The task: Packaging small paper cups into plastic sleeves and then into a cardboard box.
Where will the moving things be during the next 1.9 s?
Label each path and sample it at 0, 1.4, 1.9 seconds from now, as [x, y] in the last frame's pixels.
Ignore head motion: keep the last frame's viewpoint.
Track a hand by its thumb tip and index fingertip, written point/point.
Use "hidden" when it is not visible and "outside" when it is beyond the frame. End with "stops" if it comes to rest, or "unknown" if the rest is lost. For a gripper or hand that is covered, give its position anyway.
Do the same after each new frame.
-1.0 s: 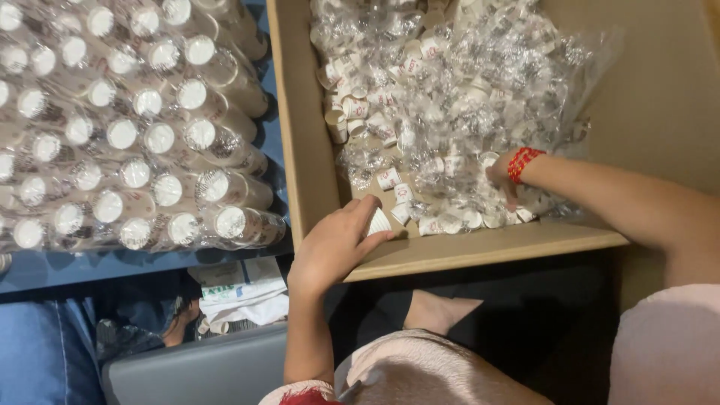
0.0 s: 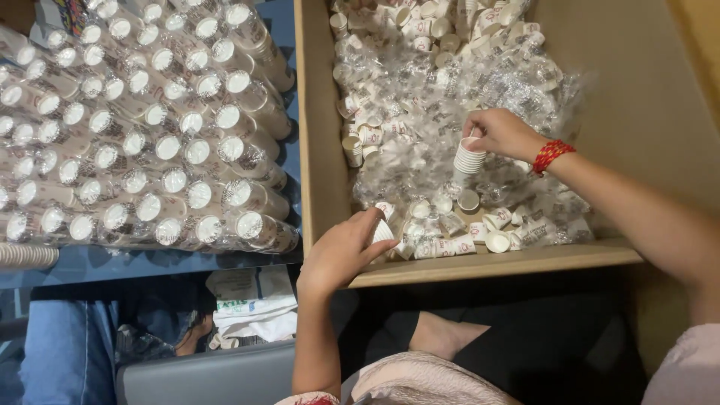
short stack of white paper cups: [469, 158] [410, 199] [404, 236]
left hand: [394, 242]/[374, 224] [398, 239]/[384, 209] [398, 254]/[397, 226]
right hand: [466, 146]/[468, 138] [414, 194]/[404, 195] [407, 230]/[399, 227]

